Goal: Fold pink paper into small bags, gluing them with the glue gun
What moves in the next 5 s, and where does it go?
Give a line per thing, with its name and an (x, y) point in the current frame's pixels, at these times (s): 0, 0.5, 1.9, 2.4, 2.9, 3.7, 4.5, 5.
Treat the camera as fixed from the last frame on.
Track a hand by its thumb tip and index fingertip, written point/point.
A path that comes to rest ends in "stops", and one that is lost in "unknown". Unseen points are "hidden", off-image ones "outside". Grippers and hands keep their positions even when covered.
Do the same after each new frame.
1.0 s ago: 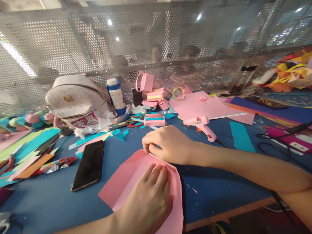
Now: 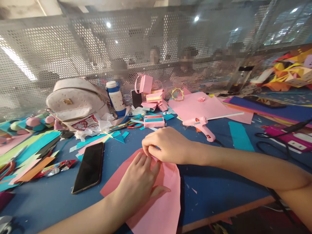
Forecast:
partly folded pink paper bag: (144, 189) (144, 190) (143, 189) (144, 189) (144, 188) (144, 188) (144, 187) (141, 168)
left hand: (169, 189)/(160, 162) (173, 196)/(166, 167) (170, 195)/(175, 181) (169, 196)/(174, 189) (164, 192)/(170, 177) (160, 194)/(168, 177) (159, 186)/(167, 171) (134, 141)/(139, 139)
right hand: (152, 146)/(151, 156) (152, 144)/(151, 154) (152, 146)/(150, 155) (151, 147)/(149, 153) (150, 151)/(151, 151) (151, 153)/(154, 152) (153, 151)/(155, 151) (156, 136)/(159, 140)

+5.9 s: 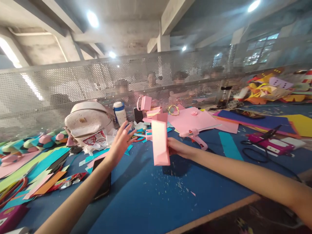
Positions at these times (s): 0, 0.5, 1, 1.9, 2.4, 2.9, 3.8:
partly folded pink paper bag: (160, 140) (154, 133) (154, 138) (153, 139) (148, 147) stops
left hand: (126, 130)/(126, 121) (144, 148)/(148, 141) (144, 151)/(150, 143) (141, 145)/(150, 142) unknown
right hand: (162, 145)/(157, 145) (160, 150)/(155, 148) (160, 150)/(157, 150) (159, 149)/(163, 153) (160, 148)/(163, 152) (157, 154)/(155, 149) (159, 146)/(157, 147)

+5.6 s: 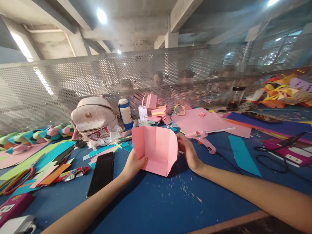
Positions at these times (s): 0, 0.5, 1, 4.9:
partly folded pink paper bag: (156, 150) (164, 164) (165, 191) (174, 180)
left hand: (146, 157)/(146, 147) (148, 152)/(147, 146) (149, 156)/(155, 154) (148, 165)/(156, 160)

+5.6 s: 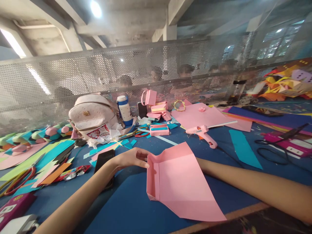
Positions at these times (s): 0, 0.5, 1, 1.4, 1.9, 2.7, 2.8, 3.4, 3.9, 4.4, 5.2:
partly folded pink paper bag: (180, 182) (179, 183) (179, 185) (179, 186) (178, 185) (180, 187) (180, 187) (179, 188) (178, 190) (177, 186) (160, 173)
left hand: (151, 167)/(158, 160) (152, 167)/(158, 162) (153, 167)/(159, 163) (153, 166)/(155, 162) (149, 159)/(154, 158) (145, 138)/(142, 146) (143, 137)/(140, 147) (155, 152)/(155, 151) (156, 157)/(155, 159) (157, 154)/(156, 159) (143, 139)/(150, 142)

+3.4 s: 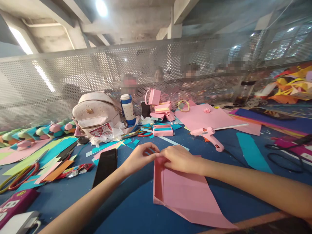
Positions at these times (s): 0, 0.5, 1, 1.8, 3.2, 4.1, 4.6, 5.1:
partly folded pink paper bag: (184, 192) (183, 195) (182, 190) (165, 176) (159, 183) (155, 193) (144, 149) (149, 146)
left hand: (160, 154)/(159, 153) (160, 158)/(159, 160) (162, 156)/(160, 160) (147, 139)/(154, 143) (130, 139)/(146, 141) (145, 157)/(147, 160) (137, 129)/(139, 125) (137, 133)/(140, 135)
right hand: (165, 161)/(165, 163) (170, 163)/(172, 168) (172, 159)/(172, 166) unknown

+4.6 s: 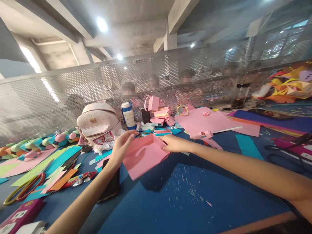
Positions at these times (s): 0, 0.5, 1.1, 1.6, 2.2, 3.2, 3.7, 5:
partly folded pink paper bag: (145, 155) (149, 152) (152, 159) (153, 147) (152, 147) (151, 146) (152, 147) (158, 138)
left hand: (137, 136)/(138, 132) (137, 140)/(140, 142) (137, 138)/(143, 137) (145, 145)/(146, 138) (144, 147)/(143, 149) (145, 150)/(141, 142) (144, 163)/(145, 149) (149, 153)/(146, 146)
right hand: (164, 147)/(158, 146) (164, 146)/(159, 136) (166, 145)/(174, 144) (164, 145)/(159, 141) (165, 152)/(160, 143) (167, 151)/(167, 143) (166, 158)/(165, 142) (166, 155)/(166, 139)

